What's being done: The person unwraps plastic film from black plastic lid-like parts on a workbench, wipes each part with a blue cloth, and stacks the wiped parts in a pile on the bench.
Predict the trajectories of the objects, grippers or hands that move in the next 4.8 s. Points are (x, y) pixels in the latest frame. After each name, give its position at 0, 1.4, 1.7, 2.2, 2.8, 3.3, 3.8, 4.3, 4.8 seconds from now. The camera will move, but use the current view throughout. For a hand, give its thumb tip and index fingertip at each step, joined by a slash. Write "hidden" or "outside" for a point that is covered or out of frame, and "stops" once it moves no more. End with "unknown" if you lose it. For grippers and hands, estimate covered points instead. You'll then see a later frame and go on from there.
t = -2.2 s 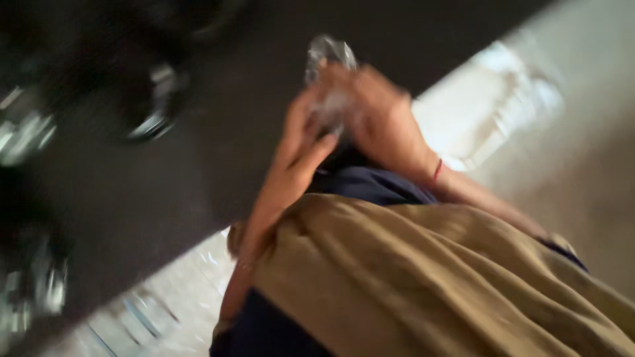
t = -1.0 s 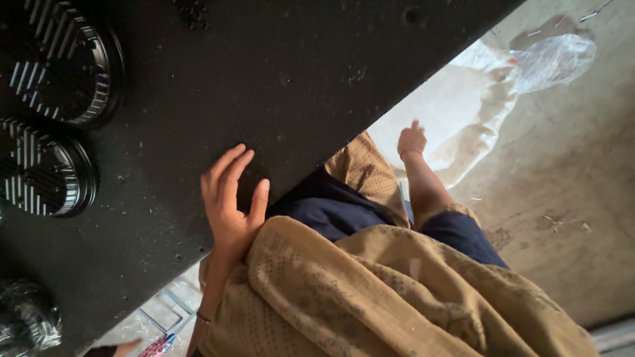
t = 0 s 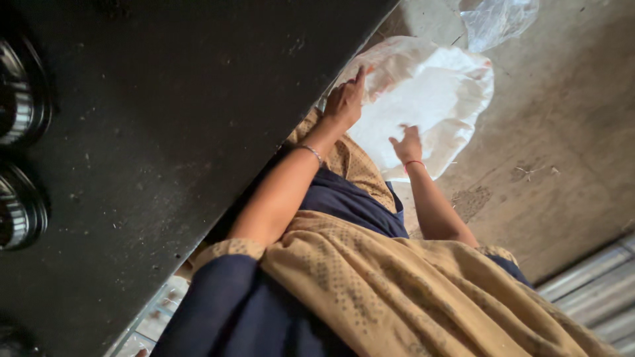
white sack with orange print: (422, 101) (486, 132) (468, 150) (448, 138) (426, 117) (435, 98) (462, 94) (395, 97) (395, 97)
left hand: (363, 95)/(370, 47) (390, 139)/(394, 96) (377, 176)/(392, 137) (375, 145)/(376, 108) (341, 94)/(340, 65) (361, 55)/(345, 37) (372, 45)/(363, 24) (352, 75)/(334, 52) (315, 214)/(321, 183)
right hand: (379, 129)/(393, 110) (400, 84)/(416, 60) (390, 86)/(410, 63) (473, 112)/(492, 94) (496, 100)/(512, 99) (539, 52)/(536, 53) (557, 65)/(560, 66) (444, 85)/(471, 85) (427, 100)/(449, 95)

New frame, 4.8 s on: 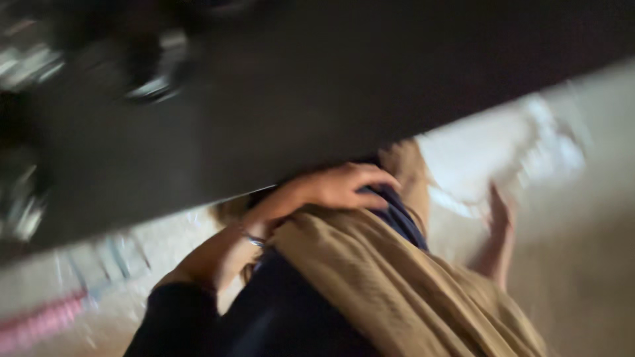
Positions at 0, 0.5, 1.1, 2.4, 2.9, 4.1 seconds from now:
black ribbed round lid: (147, 60) (147, 60) (164, 23) (78, 139) stops
black ribbed round lid with grey inside: (226, 6) (226, 6) (226, 6) outside (223, 43) outside
left hand: (384, 206)/(397, 186) (317, 179)/(333, 153) (127, 49)/(105, 49) (253, 33)/outside (141, 4)/outside (71, 5)/outside
right hand: (489, 173)/(502, 180) (463, 117)/(479, 127) outside (435, 17)/outside (265, 71)/(243, 13) unknown

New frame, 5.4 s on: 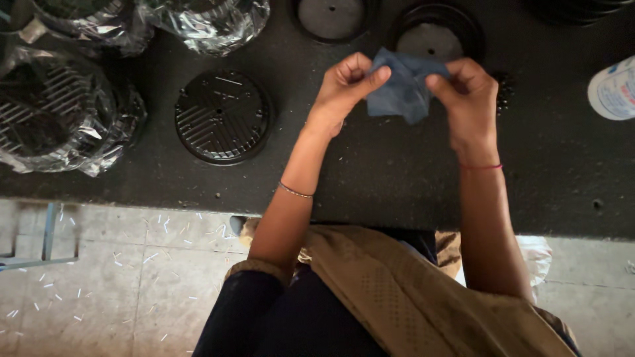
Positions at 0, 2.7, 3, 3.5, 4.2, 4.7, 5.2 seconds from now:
black round dish with grey inside: (435, 36) (435, 36) (435, 36) (435, 36) (396, 85) (408, 86) (411, 90)
blue cloth: (405, 85) hidden outside (590, 121) (504, 95) (435, 38) (415, 34)
white plastic bottle with label: (614, 89) hidden outside outside (630, 106) stops
left hand: (386, 72)/(375, 79) (336, 40)/(338, 39) (340, 42)/(342, 40) (335, 47)/(337, 43) (361, 70)/(359, 45) (379, 67)/(387, 43) (381, 77)/(402, 48)

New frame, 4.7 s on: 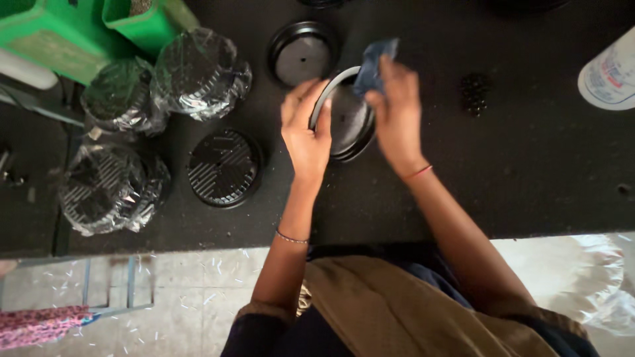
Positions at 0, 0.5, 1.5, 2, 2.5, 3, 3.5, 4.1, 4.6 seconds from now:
black round dish with grey inside: (344, 114) (350, 116) (359, 113) (357, 114) (358, 113) (354, 113) (356, 109) (357, 116) (340, 131)
blue cloth: (375, 65) (347, 69) (359, 63) (359, 55) (355, 59) (360, 51) (393, 91) (395, 101) (377, 111)
left hand: (323, 103)/(320, 83) (330, 110)/(335, 83) (331, 108)/(339, 82) (332, 107)/(339, 82) (332, 106)/(339, 78) (329, 101)/(335, 72) (334, 101)/(341, 72) (334, 111)/(334, 85) (325, 116)/(324, 94)
right hand: (379, 95)/(391, 59) (366, 91)/(360, 71) (378, 92)/(382, 75) (379, 84)/(384, 66) (381, 85)/(382, 72) (372, 87)/(378, 65) (381, 99)/(395, 88) (384, 105)/(398, 93) (367, 114)/(380, 104)

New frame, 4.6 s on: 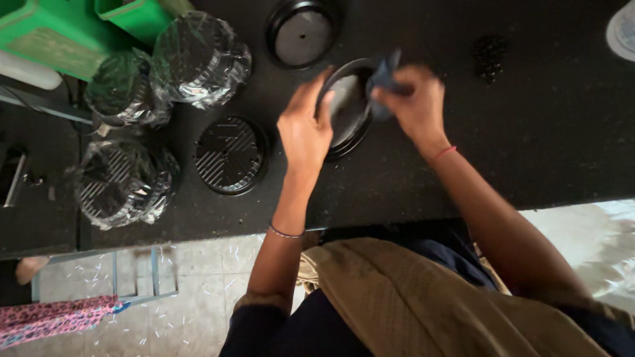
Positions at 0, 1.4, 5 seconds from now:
left hand: (329, 93)/(328, 69) (335, 89)/(319, 78) (252, 157)/(255, 143)

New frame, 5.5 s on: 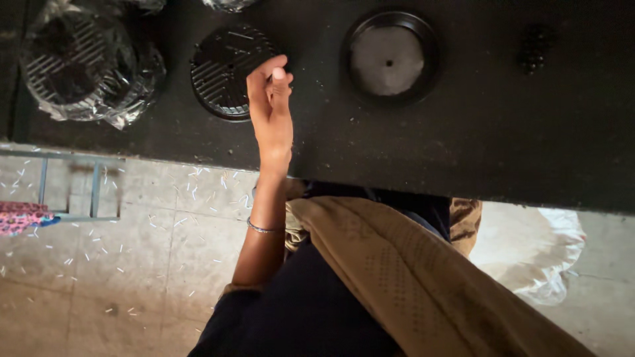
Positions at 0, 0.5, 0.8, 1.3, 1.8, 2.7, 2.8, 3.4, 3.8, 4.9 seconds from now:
black round dish with grey inside: (390, 58) (390, 58) (395, 54) (414, 46) (422, 43) (390, 73) (397, 62) (409, 56) stops
blue cloth: hidden hidden (539, 90) (449, 26) (442, 51) (387, 12) (413, 4) (446, 11) (439, 17) (455, 27)
left hand: (278, 72)/(280, 60) (340, 40)/(325, 30) (354, 33)/(349, 16) (387, 28)/(394, 0) (390, 31)/(399, 4) (379, 51)/(368, 32) (380, 45)/(372, 19) (387, 45)/(384, 24) (385, 44)/(379, 21) (390, 40)/(383, 18)

